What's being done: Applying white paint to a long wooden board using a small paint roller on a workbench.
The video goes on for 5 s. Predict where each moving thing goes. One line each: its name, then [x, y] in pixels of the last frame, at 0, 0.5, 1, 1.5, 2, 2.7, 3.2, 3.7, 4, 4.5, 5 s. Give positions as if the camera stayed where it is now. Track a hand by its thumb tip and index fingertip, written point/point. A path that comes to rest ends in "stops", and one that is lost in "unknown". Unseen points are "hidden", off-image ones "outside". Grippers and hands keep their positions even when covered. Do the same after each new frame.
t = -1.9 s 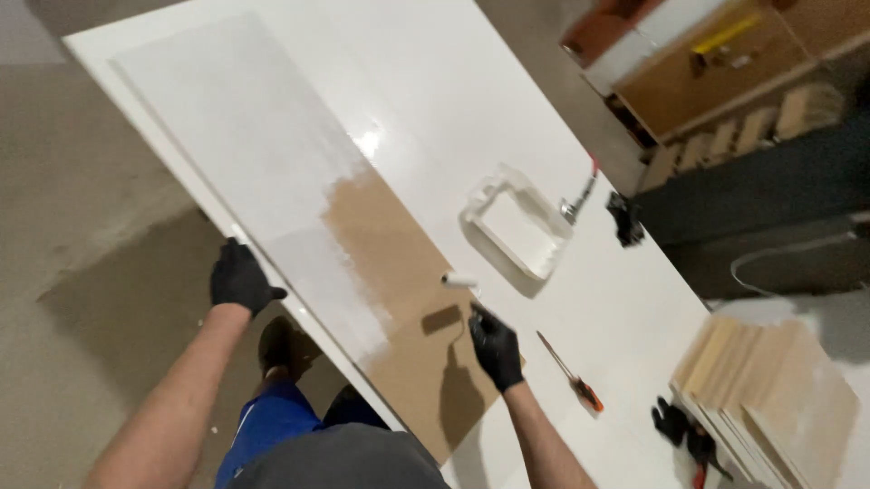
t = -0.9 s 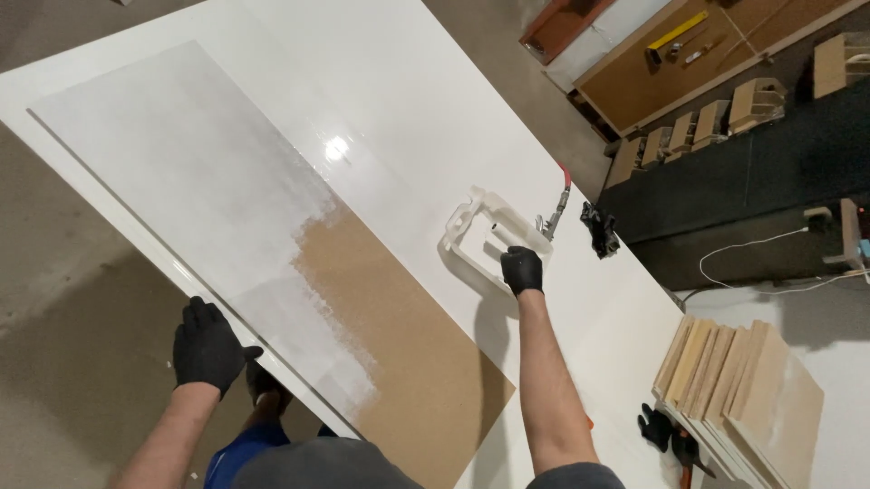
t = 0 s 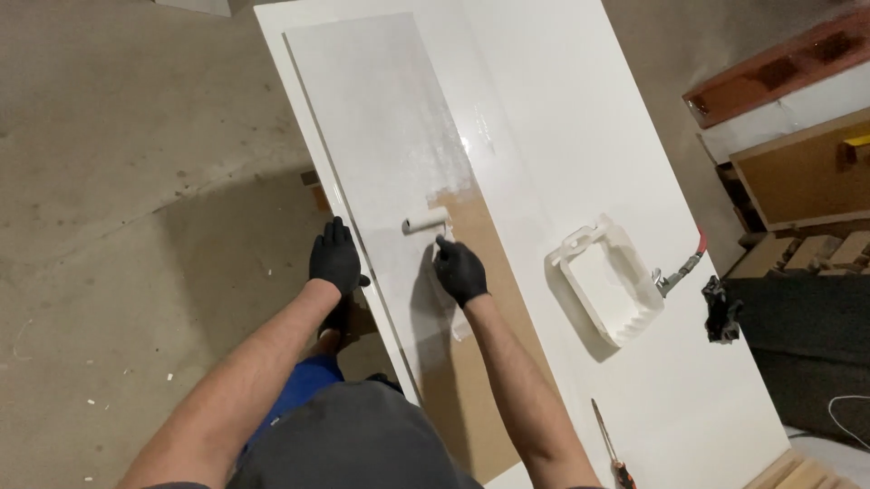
small white paint roller: [428, 221] [450, 290] [461, 307] [427, 173] [480, 314] [477, 361] [411, 209] [424, 278] [408, 241] [399, 226] [435, 358]
right hand: [442, 256]/[439, 235] [455, 314]/[454, 297] [475, 352]/[473, 330] [443, 193]/[446, 191] [480, 331]/[481, 312] [488, 399]/[486, 374] [426, 248]/[425, 227] [445, 305]/[437, 290] [433, 293]/[431, 279] [413, 276]/[411, 253] [447, 386]/[452, 358]

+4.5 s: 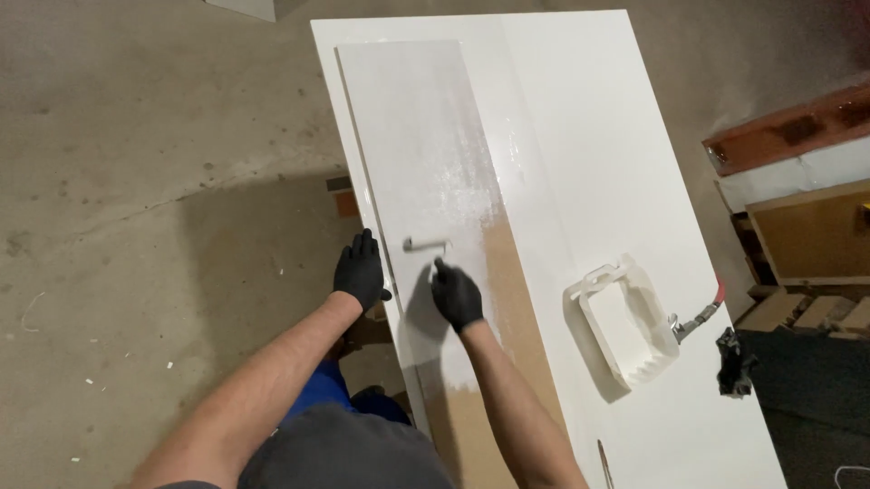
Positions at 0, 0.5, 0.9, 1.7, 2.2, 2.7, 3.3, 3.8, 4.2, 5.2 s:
small white paint roller: [428, 242] [449, 377] [449, 184] [464, 181] [596, 333] [624, 312] [597, 341] [504, 240] [512, 345] [535, 368]
right hand: [436, 292]/[437, 269] [458, 407]/[466, 380] [445, 225]/[449, 214] [468, 229]/[473, 221] [592, 364]/[595, 353] [619, 339]/[613, 340] [597, 384]/[603, 371] [521, 255]/[517, 259] [525, 387]/[523, 371] [545, 401]/[546, 387]

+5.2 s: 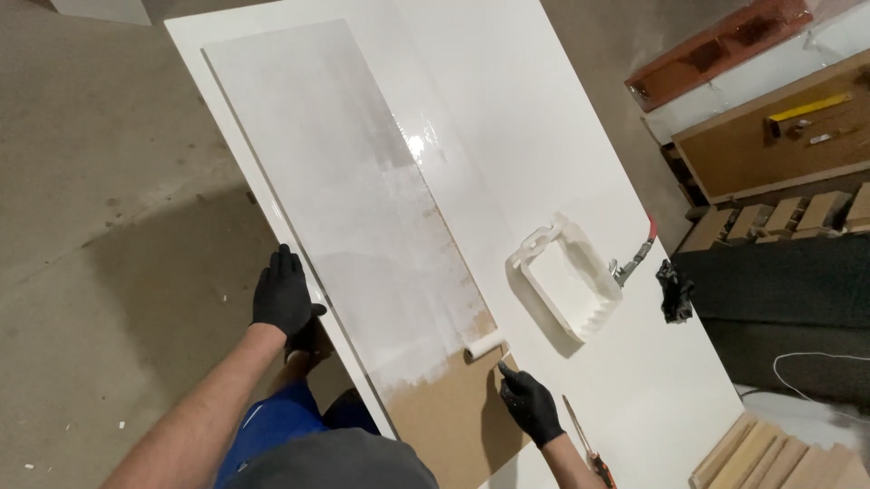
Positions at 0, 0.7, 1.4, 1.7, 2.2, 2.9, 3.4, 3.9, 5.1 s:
small white paint roller: [485, 346] [474, 306] [419, 184] [496, 354] [395, 151] [456, 333] [412, 246] [415, 266] [382, 251]
right hand: [500, 377]/[499, 362] [492, 336]/[490, 318] [437, 215]/[437, 203] [506, 370]/[506, 351] [410, 179]/[410, 166] [474, 369]/[469, 345] [434, 281]/[428, 262] [433, 297]/[432, 279] [404, 286]/[404, 272]

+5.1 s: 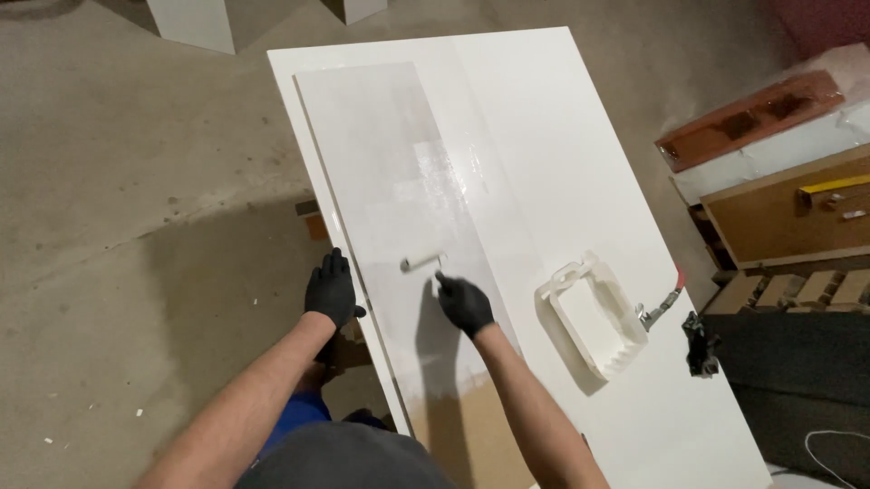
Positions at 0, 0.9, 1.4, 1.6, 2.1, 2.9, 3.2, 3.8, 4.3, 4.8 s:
small white paint roller: [423, 259] [416, 82] [455, 196] [498, 304] [608, 362] [587, 304] [602, 329] [434, 382] [459, 474] [449, 474]
left hand: [364, 314]/[344, 260] [368, 322]/[350, 261] [359, 318]/[342, 263] [359, 317]/[339, 262] [374, 363]/[348, 303] [362, 355]/[343, 291] [365, 355]/[344, 293] [346, 399]/[309, 354] outside/[275, 475] outside/[308, 463]
right hand: [439, 294]/[440, 282] [423, 107]/[422, 102] [472, 225]/[468, 211] [513, 343]/[510, 328] [599, 393]/[600, 379] [581, 311]/[582, 325] [596, 365]/[599, 352] [454, 445]/[449, 415] outside outside

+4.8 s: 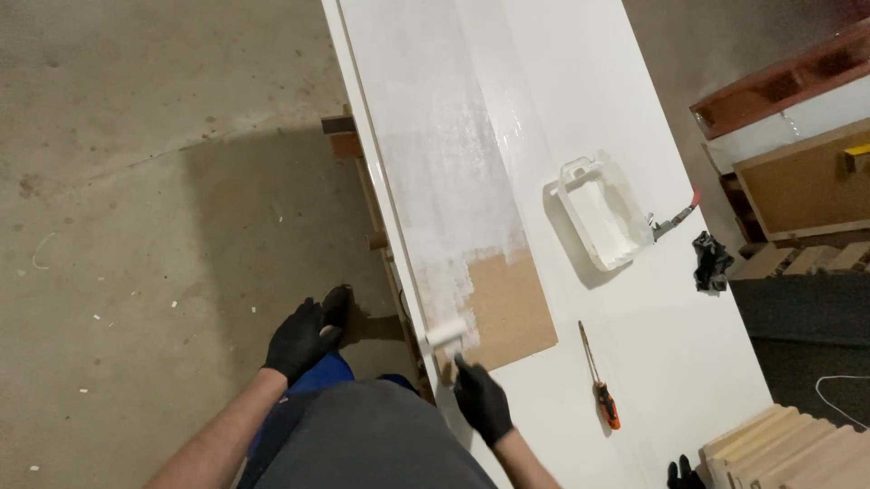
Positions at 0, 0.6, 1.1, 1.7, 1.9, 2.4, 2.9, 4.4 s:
small white paint roller: [446, 333] [411, 220] [419, 250] [431, 289] [452, 359] [439, 308] [433, 265] [446, 340]
left hand: [337, 323]/[319, 304] [325, 319]/[303, 295] [322, 321]/[311, 301] [324, 316]/[311, 292] [322, 318]/[314, 296] [336, 322]/[318, 295] [342, 333]/[330, 303] [365, 333]/[352, 295]
right hand: [457, 368]/[461, 349] [436, 252]/[431, 246] [428, 287]/[425, 271] [445, 333]/[441, 310] [462, 401]/[460, 375] [448, 344]/[448, 331] [445, 307]/[446, 283] [461, 381]/[458, 357]

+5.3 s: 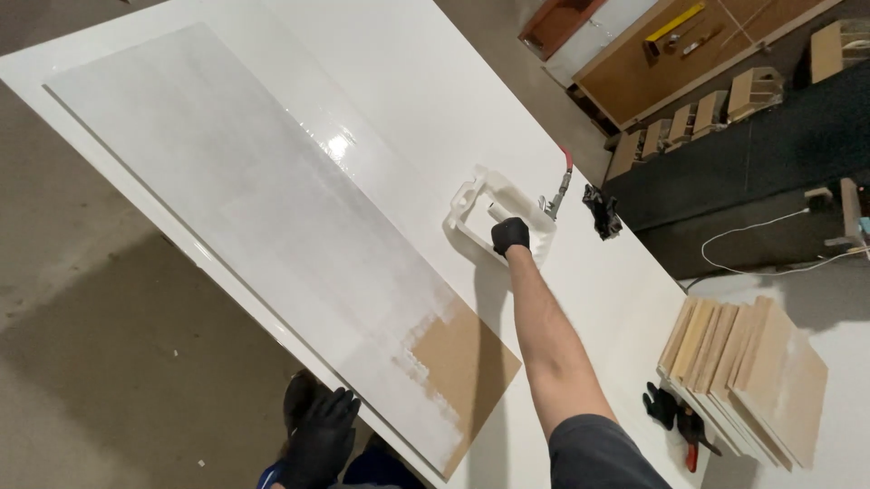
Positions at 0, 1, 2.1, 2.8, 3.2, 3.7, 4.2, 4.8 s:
small white paint roller: [500, 215] [450, 414] [456, 432] [444, 435] [442, 446] [471, 487] outside [471, 427]
left hand: [351, 426]/[360, 400] [359, 438]/[354, 404] [354, 437]/[357, 398] [355, 435]/[355, 396] [356, 429]/[355, 391] [354, 442]/[357, 402] [335, 442]/[345, 401] [338, 451]/[351, 403]
right hand: [502, 243]/[494, 226] [482, 442]/[473, 424] [470, 429]/[470, 437] [472, 488]/[463, 463] outside/[462, 473] outside outside [448, 455]/[462, 439]

